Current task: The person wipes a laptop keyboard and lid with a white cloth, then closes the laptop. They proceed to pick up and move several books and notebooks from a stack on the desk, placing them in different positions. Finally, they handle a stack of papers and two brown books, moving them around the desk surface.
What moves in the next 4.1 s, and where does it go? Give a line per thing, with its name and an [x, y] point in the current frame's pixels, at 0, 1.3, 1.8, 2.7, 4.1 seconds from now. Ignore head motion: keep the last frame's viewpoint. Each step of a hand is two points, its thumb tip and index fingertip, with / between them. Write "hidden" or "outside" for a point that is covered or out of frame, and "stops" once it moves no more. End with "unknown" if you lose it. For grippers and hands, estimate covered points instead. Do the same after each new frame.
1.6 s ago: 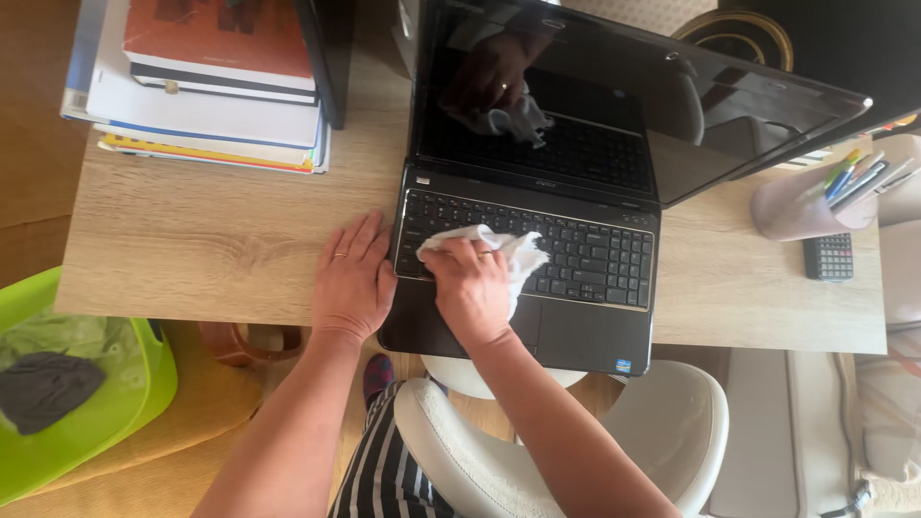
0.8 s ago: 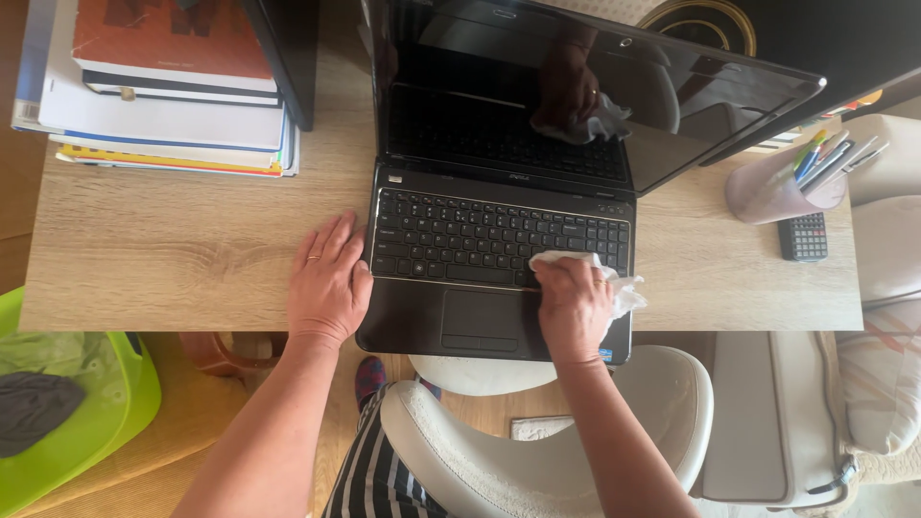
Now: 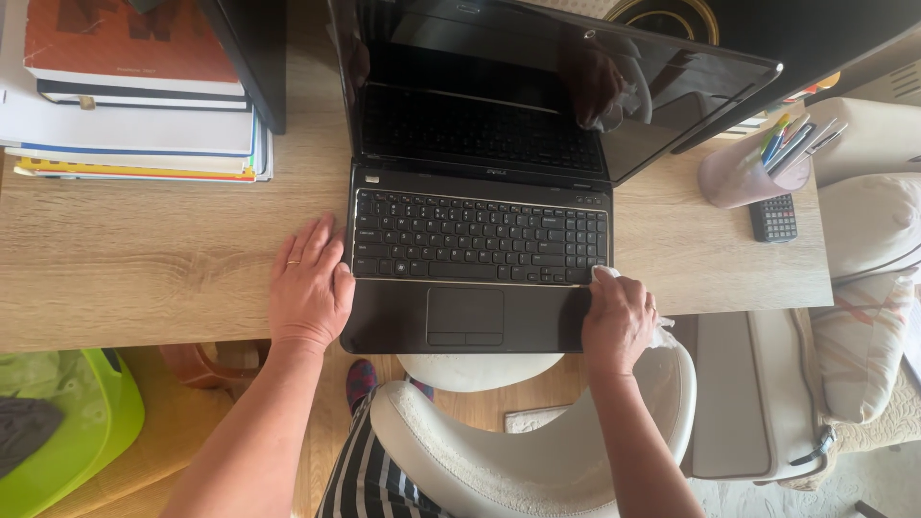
white cloth: [633, 305] [478, 271] [442, 260] [489, 303] [523, 279]
right hand: [595, 283]/[599, 274] [413, 270]/[412, 266] [373, 264]/[373, 260] [424, 307]/[419, 296] [463, 283]/[460, 277]

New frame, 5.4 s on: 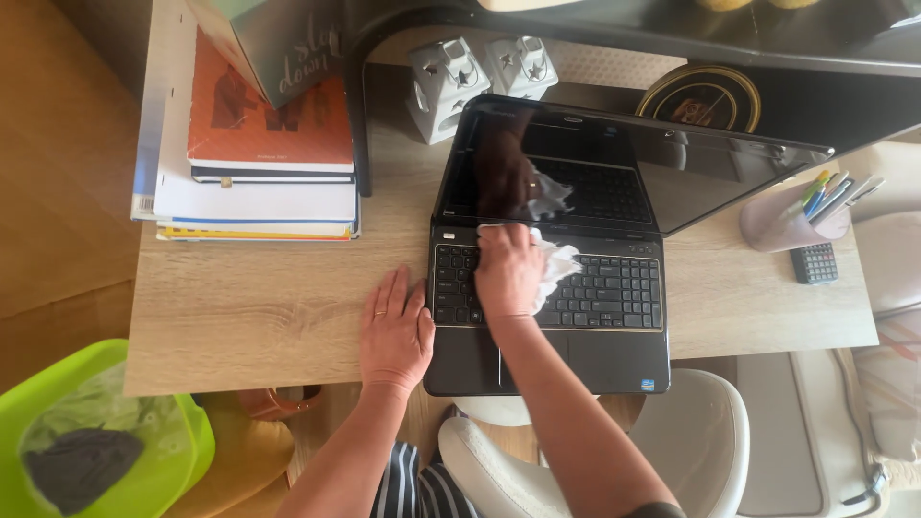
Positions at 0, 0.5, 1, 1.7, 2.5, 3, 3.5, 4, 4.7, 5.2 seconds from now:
white cloth: [535, 262] [465, 272] [513, 366] [660, 378] [685, 448] [735, 406] [655, 333] [638, 251] [487, 239] [568, 291]
black Dell laptop: [550, 245] [550, 245] [550, 245] [553, 253] [567, 306] [555, 307] stops
left hand: [426, 311]/[423, 282] [384, 301]/[393, 271] [388, 210]/[389, 178] [514, 103]/[512, 91] [475, 383]/[447, 346] [452, 381]/[426, 348] [444, 332]/[431, 299] [437, 325]/[434, 290] stops
right hand: [482, 241]/[483, 233] [405, 280]/[407, 282] [476, 375]/[445, 356] [678, 346]/[683, 347] [691, 394]/[682, 387] [771, 400]/[770, 373] [651, 340]/[670, 300] [614, 234]/[627, 237] [434, 243]/[449, 213] [538, 297]/[542, 253]

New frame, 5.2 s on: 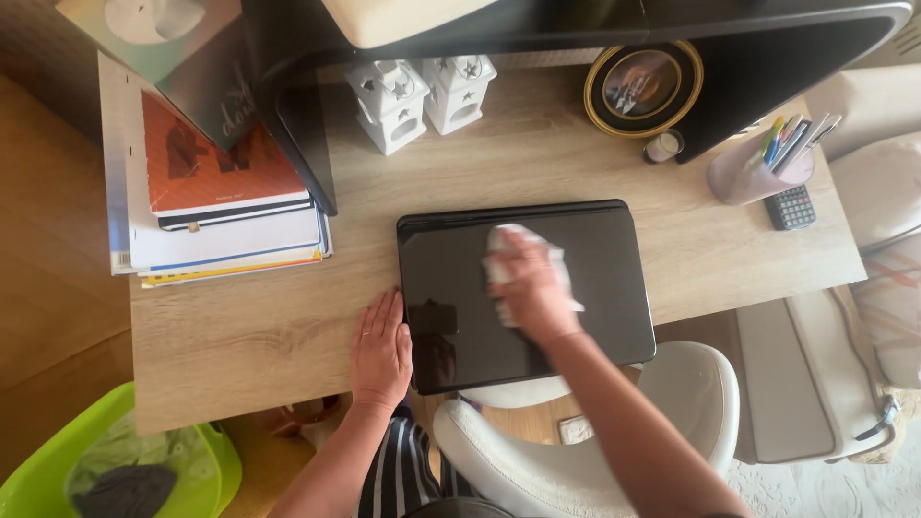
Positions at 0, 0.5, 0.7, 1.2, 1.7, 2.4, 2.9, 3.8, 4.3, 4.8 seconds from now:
white cloth: [527, 273] [609, 318] [523, 317] [433, 362] [606, 350] [639, 331] [642, 286] [550, 332] [395, 351] [376, 304]
black Dell laptop: [525, 295] [525, 295] [525, 295] [525, 295] [525, 299] [526, 290] [533, 248] stops
left hand: [404, 327]/[399, 293] [403, 326]/[402, 295] [398, 324]/[402, 296] [382, 318]/[403, 300] [449, 408]/[403, 329] [455, 391]/[406, 332] [467, 350]/[420, 291] [454, 340]/[421, 295] [312, 289]/[311, 266] [180, 95]/outside
right hand: [500, 284]/[497, 241] [588, 309]/[606, 289] [482, 331]/[491, 302] [405, 394]/[389, 371] [602, 378]/[587, 343] [639, 365]/[640, 326] [642, 318]/[643, 277] [544, 365]/[555, 330] [379, 387]/[357, 353] [337, 346]/[350, 295]

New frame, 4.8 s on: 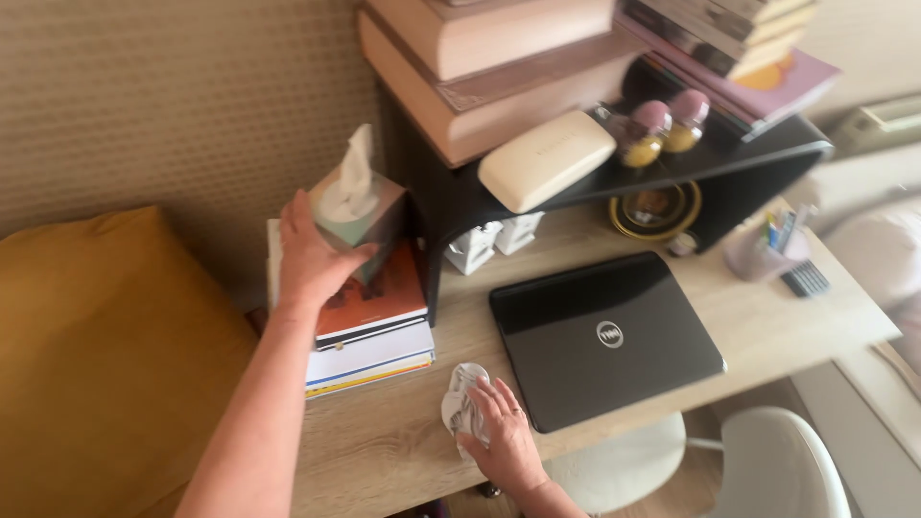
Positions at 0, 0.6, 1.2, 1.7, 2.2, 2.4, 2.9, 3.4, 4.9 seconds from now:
white cloth: [466, 406] [470, 418] [470, 418] [470, 418] [470, 418] [470, 418] [470, 418] [396, 423] [391, 431]
pastel tissue box: [357, 219] [360, 356] [622, 330] [646, 232] [594, 228] [591, 230] [584, 213] stops
orange math textbook: [371, 295] [371, 295] [371, 295] [371, 295] [371, 295] [371, 295] [371, 295] [371, 295] [361, 253]
left hand: [376, 248]/[298, 194] [344, 427]/[302, 314] [589, 365]/[589, 267] [571, 211]/[545, 188] [557, 203]/[540, 180] [558, 202]/[543, 177] [582, 304]/[562, 263] [437, 434]/[432, 413] [334, 295]/[329, 299]
right hand: [462, 438]/[470, 389] [495, 424]/[519, 339] [648, 379]/[677, 288] [639, 249]/[689, 201] [597, 207]/[613, 182] [596, 206]/[605, 190] [626, 249]/[654, 218] [523, 363]/[524, 338] [412, 347]/[408, 317]

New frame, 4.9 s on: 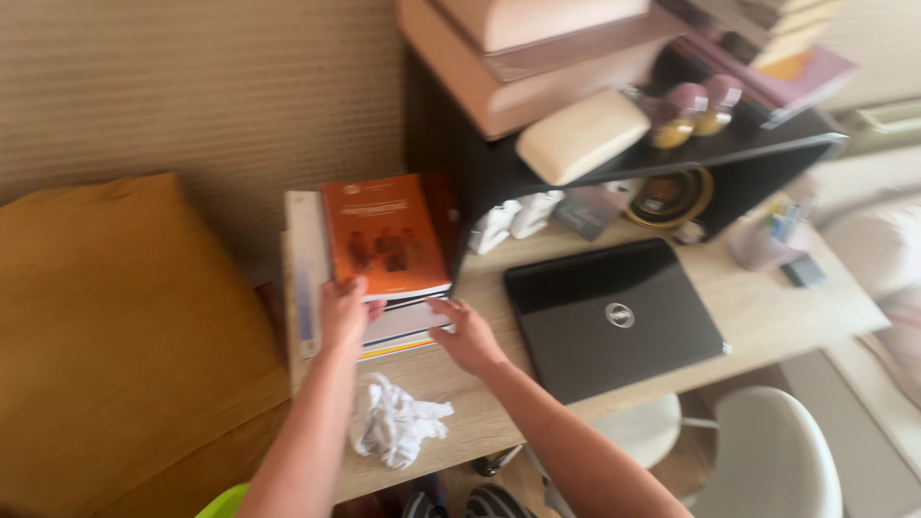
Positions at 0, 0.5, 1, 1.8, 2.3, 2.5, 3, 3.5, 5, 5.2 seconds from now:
orange math textbook: [383, 237] [478, 314] [584, 398] [824, 344] [814, 330] [807, 331] [789, 323] stops
black notebook with gold lettering: [407, 295] [407, 295] [407, 295] [407, 295] [407, 295] [407, 295] [407, 295] [407, 295] [388, 250] [383, 247]
right hand: [432, 331]/[428, 302] [490, 398]/[488, 376] [660, 461]/[644, 429] [838, 385]/[829, 374] [821, 373]/[814, 365] [809, 366]/[822, 363] [797, 384]/[788, 370] [736, 330]/[735, 313] [456, 340]/[447, 304] [448, 342]/[443, 304]

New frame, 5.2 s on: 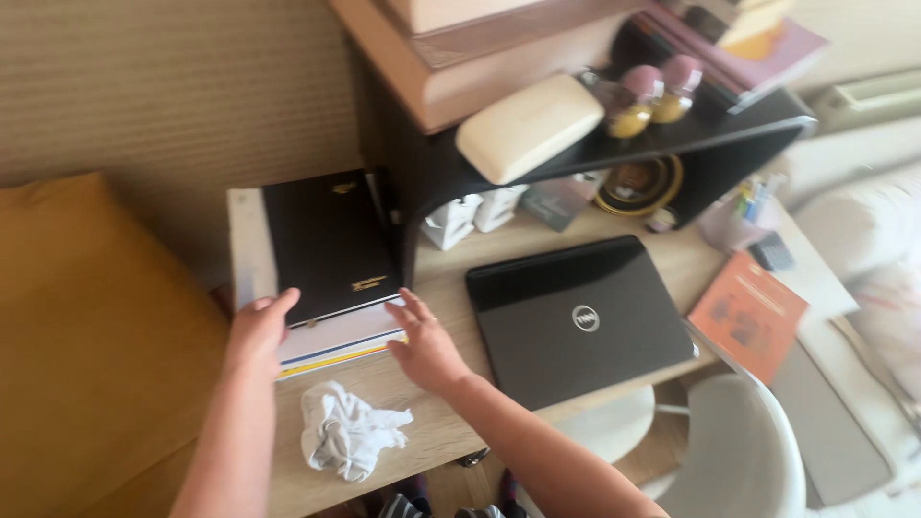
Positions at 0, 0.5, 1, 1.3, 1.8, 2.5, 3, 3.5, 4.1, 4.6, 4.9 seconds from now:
black notebook with gold lettering: [331, 245] [332, 236] [353, 387] [483, 406] [729, 356] [773, 319] [768, 326] stops
white stapled papers with black-and-white photo: [334, 334] [334, 334] [334, 334] [334, 334] [334, 334] [334, 334] [334, 334] [334, 334] [337, 284] [331, 406] [413, 460]
left hand: [299, 290]/[277, 303] [308, 268]/[293, 278] [317, 427]/[296, 393] [430, 464]/[421, 443] [668, 412]/[651, 383] [632, 386]/[622, 372] [517, 376]/[504, 359] [295, 356]/[268, 342] [299, 345]/[281, 339] [290, 511]/[285, 487] outside
right hand: [395, 345]/[388, 305] [397, 338]/[394, 306] [424, 401]/[415, 388] [549, 453]/[527, 423] [764, 418]/[756, 396] [797, 362]/[798, 350] [775, 353]/[791, 342] [435, 388]/[416, 342] [417, 381]/[401, 342] [445, 444]/[431, 402] [515, 496]/[485, 458]

